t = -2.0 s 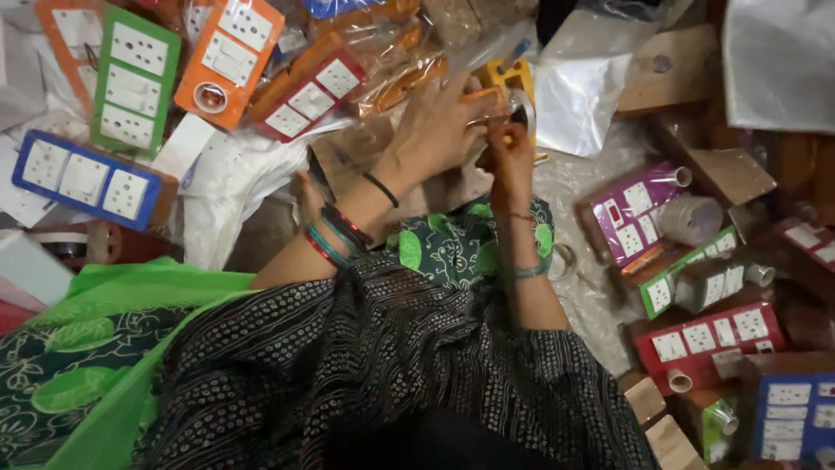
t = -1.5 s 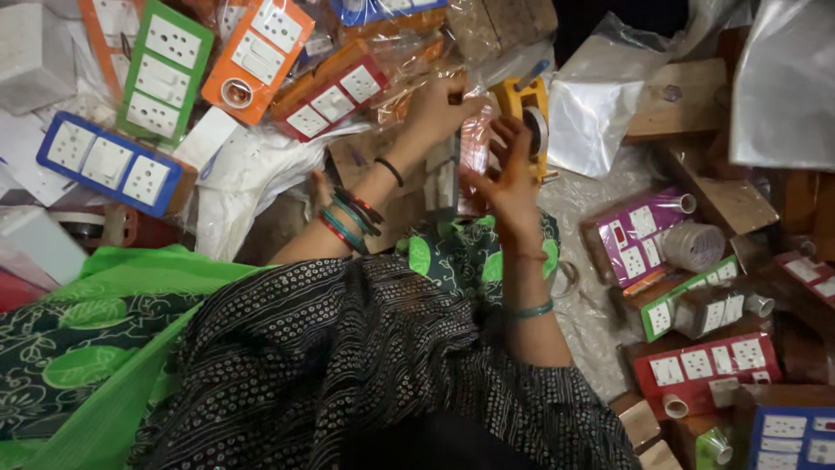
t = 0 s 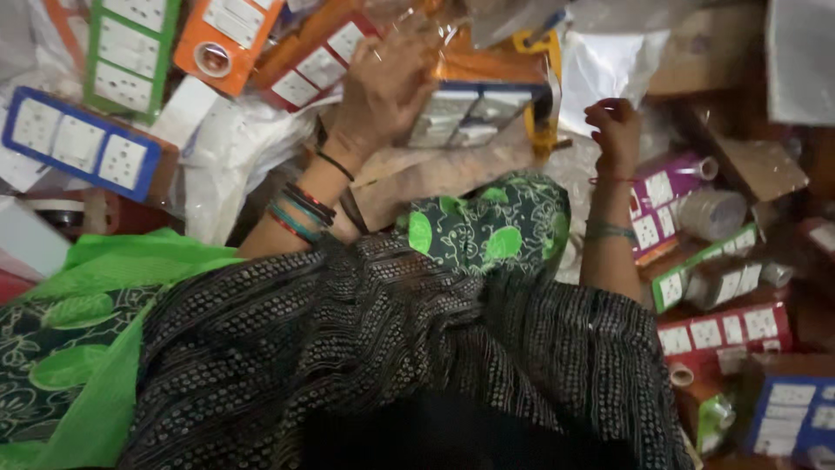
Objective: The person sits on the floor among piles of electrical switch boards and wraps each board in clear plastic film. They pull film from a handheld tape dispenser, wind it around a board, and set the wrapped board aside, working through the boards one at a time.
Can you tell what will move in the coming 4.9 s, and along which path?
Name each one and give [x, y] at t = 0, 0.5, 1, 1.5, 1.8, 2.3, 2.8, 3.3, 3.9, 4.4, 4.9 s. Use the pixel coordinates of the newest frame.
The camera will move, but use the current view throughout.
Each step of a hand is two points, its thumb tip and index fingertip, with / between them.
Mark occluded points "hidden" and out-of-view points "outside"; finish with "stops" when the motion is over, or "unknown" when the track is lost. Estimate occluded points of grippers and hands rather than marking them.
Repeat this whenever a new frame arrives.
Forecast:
blue-faced wooden switch board in clear plastic: [478, 94] [462, 102] [461, 115] [480, 119] [471, 113] [490, 117] [457, 107] [444, 106] [437, 98] [438, 103] [431, 99]
left hand: [440, 90]/[430, 52] [415, 79]/[413, 65] [415, 118]/[417, 102] [436, 118]/[420, 71] [445, 120]/[414, 55] [448, 121]/[455, 82] [453, 189]/[438, 118] [419, 121]/[436, 83] [405, 125]/[405, 86] [402, 128]/[390, 73] [399, 138]/[375, 59]
right hand: [586, 103]/[589, 98] [551, 115]/[549, 114] [537, 166]/[533, 163] [559, 94]/[548, 91] [443, 100]/[447, 75] [514, 116]/[531, 94] [505, 97]/[523, 82] [500, 123]/[467, 126] [430, 161]/[425, 164] stops

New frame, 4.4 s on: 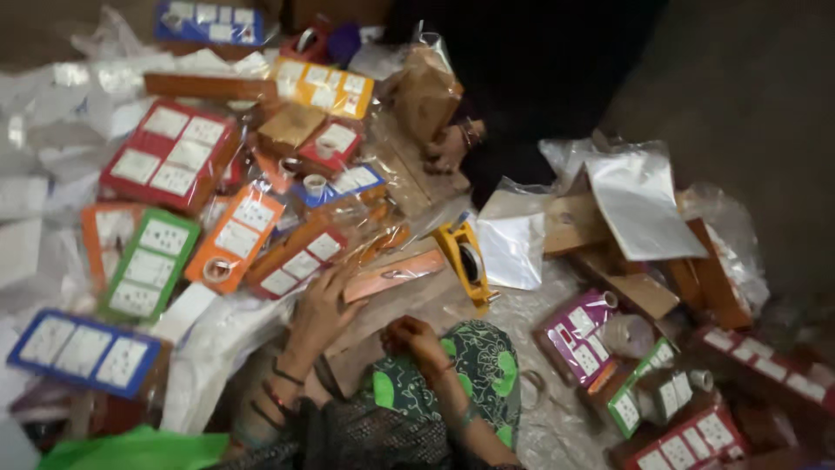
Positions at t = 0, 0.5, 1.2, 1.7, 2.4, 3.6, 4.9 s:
blue-faced wooden switch board in clear plastic: [391, 279] [386, 276] [394, 277] [394, 277] [406, 269] [412, 276] [390, 278]
left hand: [365, 302]/[352, 262] [363, 310]/[340, 254] outside outside/[426, 445] [381, 294]/[384, 262] [389, 294]/[391, 267] [369, 304]/[365, 269]

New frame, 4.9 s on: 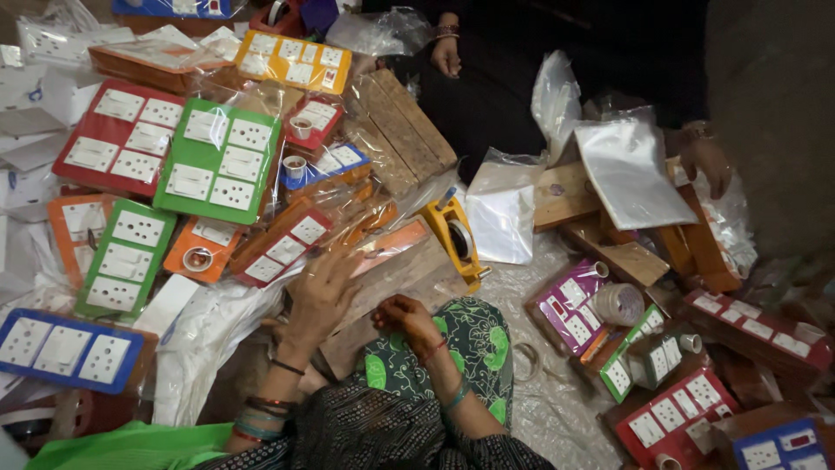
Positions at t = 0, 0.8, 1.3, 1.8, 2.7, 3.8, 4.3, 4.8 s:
left hand: [360, 286]/[353, 251] [340, 300]/[318, 267] [337, 302]/[318, 268] [339, 305]/[319, 269] [345, 302]/[323, 266] [347, 306]/[326, 274] [343, 307]/[319, 268] [342, 306]/[321, 267]
right hand: [386, 305]/[382, 310] [821, 353]/[813, 310] [399, 318]/[386, 314] [631, 267]/[614, 215] [820, 298]/[834, 261] [402, 293]/[389, 295] [356, 323]/[354, 328] [369, 305]/[359, 312]

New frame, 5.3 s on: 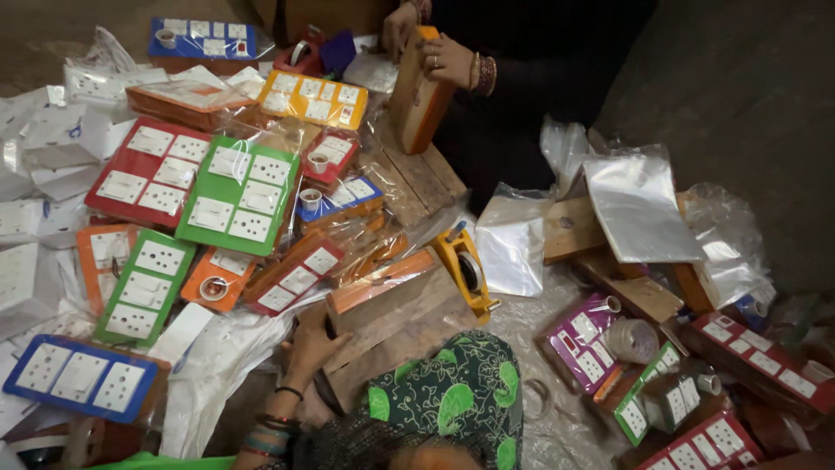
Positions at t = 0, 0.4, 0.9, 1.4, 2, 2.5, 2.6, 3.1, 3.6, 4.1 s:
right hand: [462, 384]/[415, 373] [553, 346]/[496, 303] [542, 344]/[472, 363] [527, 357]/[454, 453] [504, 307]/[454, 293] [544, 291]/[492, 254] [573, 289]/[523, 249] [361, 371]/[374, 386] [358, 364]/[367, 377] [593, 224]/[567, 224]

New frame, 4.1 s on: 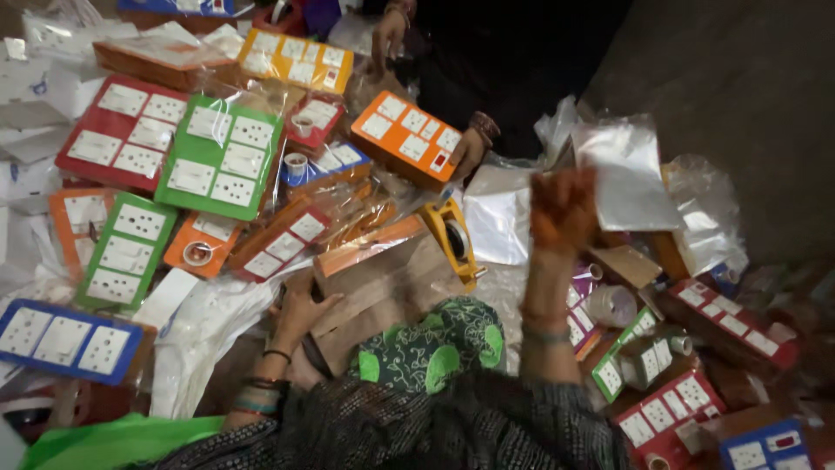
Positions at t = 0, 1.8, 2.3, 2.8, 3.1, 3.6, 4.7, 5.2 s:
left hand: [341, 297]/[320, 270] [341, 300]/[319, 269] [341, 298]/[318, 264] [376, 262]/[389, 226] [374, 277]/[375, 250] [376, 278]/[380, 262] stops
right hand: [579, 192]/[553, 192] [554, 265]/[579, 211] [682, 372]/[718, 316] [498, 329]/[494, 310] [353, 342]/[356, 339] [361, 325]/[359, 329] [478, 243]/[476, 244] [464, 252]/[464, 256]

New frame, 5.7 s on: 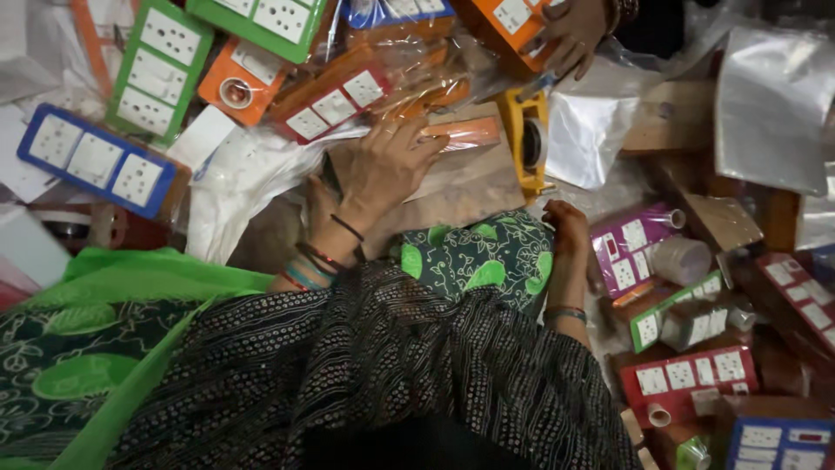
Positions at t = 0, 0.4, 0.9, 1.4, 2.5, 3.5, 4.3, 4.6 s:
left hand: [433, 157]/[442, 143] [437, 153]/[439, 131] [438, 160]/[458, 137] [415, 167]/[429, 126] [393, 162]/[406, 136] [392, 162]/[406, 138] [392, 162]/[407, 135] [386, 172]/[408, 142]
right hand: [552, 198]/[546, 199] [549, 177]/[544, 175] [467, 152]/[483, 143] [417, 180]/[426, 180] [723, 138]/[701, 101] [293, 308]/[232, 252] [707, 116]/[685, 94] [386, 218]/[377, 198]

